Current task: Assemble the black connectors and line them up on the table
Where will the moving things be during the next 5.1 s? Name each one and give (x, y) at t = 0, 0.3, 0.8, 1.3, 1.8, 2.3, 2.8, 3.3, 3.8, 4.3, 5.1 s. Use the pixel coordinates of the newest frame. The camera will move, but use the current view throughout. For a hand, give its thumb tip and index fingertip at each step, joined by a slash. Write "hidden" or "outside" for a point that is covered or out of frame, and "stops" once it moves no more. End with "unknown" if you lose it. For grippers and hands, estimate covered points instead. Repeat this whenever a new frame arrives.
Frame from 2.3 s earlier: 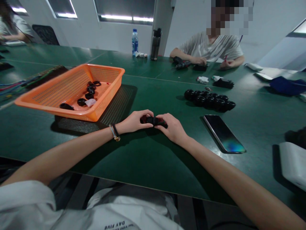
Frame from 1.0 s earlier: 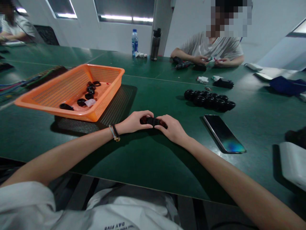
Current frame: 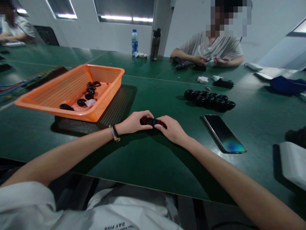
right hand: (155, 125)/(155, 125) (155, 127)/(154, 122) (155, 126)/(154, 122) (155, 126)/(154, 124) (154, 127)/(153, 119) (154, 126)/(153, 120) (155, 125)/(153, 121) (155, 123)/(153, 121) (154, 124)/(153, 117) stops

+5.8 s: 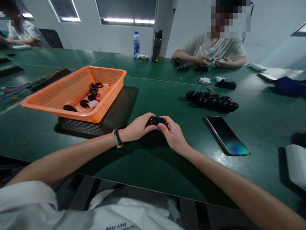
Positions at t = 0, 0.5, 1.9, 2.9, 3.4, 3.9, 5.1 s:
left hand: (158, 126)/(155, 122) (157, 130)/(156, 120) (159, 125)/(158, 124) (158, 120)/(156, 125) (158, 124)/(156, 125) (158, 127)/(156, 121) (158, 128)/(157, 121)

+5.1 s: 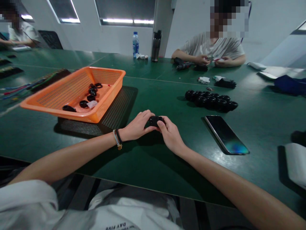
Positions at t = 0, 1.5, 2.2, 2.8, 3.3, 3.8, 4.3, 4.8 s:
black two-part connector: (156, 121) (188, 101) (194, 97) (199, 98) stops
left hand: (157, 127)/(155, 121) (155, 130)/(157, 126) (155, 130)/(157, 127) (155, 130)/(157, 127) (158, 132)/(157, 132) (142, 125)/(141, 130) (98, 76)/(96, 81) (101, 92)/(89, 92)
right hand: (157, 119)/(154, 121) (185, 101)/(183, 101) (192, 99)/(192, 99) (196, 99)/(196, 98) (193, 100)/(195, 94) (167, 128)/(165, 135) stops

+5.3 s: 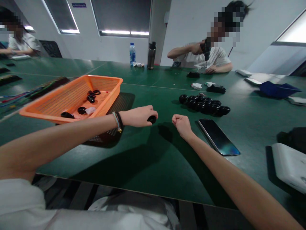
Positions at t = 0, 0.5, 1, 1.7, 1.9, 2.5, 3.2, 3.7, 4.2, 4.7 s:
black connector half: (152, 119) (152, 127) (152, 127) (152, 127) (152, 127) (152, 127) (166, 121) (165, 125) (167, 124) (160, 122)
black connector half: (91, 98) (91, 98) (91, 100) (130, 86) (145, 117) (141, 122) (148, 125) (152, 126) (149, 123) (150, 121)
left hand: (151, 124)/(156, 121) (154, 123)/(155, 111) (107, 96)/(94, 96) (136, 90)/(134, 88) (148, 122)/(147, 118) (143, 128)/(147, 114) (167, 127)/(169, 121) (156, 135)/(159, 120) (151, 129)/(153, 122) (150, 127)/(154, 119)
right hand: (175, 124)/(175, 124) (175, 124)/(174, 125) (175, 124)/(173, 126) (174, 124)/(172, 126) (174, 124)/(172, 126) (174, 124)/(171, 127) (176, 121)/(177, 120) (175, 117)/(174, 117) (164, 127)/(163, 122) (163, 126)/(162, 121)

